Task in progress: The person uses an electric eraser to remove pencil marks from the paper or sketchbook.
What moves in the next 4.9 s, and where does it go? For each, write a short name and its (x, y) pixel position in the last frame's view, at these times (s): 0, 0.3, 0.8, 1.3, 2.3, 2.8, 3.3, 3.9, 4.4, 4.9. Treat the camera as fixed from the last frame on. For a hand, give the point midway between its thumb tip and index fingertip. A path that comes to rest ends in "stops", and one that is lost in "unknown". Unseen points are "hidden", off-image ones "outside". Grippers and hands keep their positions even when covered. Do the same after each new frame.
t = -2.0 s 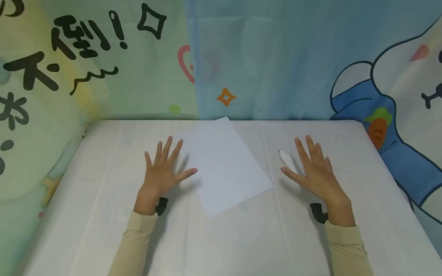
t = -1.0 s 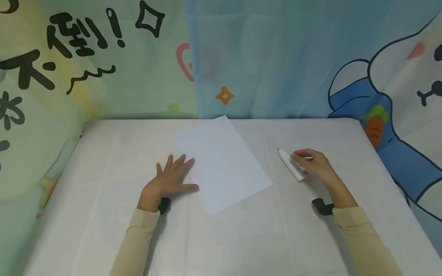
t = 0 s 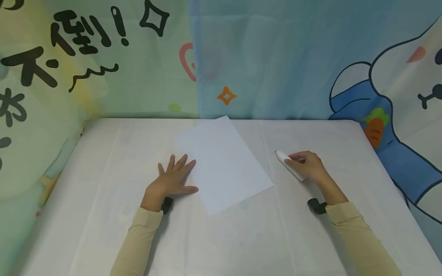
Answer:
white electric eraser: (290, 166) (288, 166) (288, 166) (292, 162) (254, 174) (249, 180) (245, 182) stops
right hand: (297, 157) (294, 158) (294, 158) (297, 155) (261, 170) (258, 177) (253, 180) stops

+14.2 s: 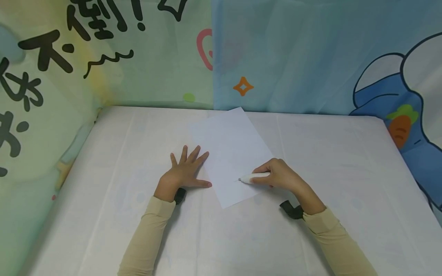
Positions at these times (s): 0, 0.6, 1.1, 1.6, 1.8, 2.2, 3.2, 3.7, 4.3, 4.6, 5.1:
white electric eraser: (257, 178) (259, 177) (258, 178) (256, 178) (256, 178) (255, 179) (252, 179) (251, 180) stops

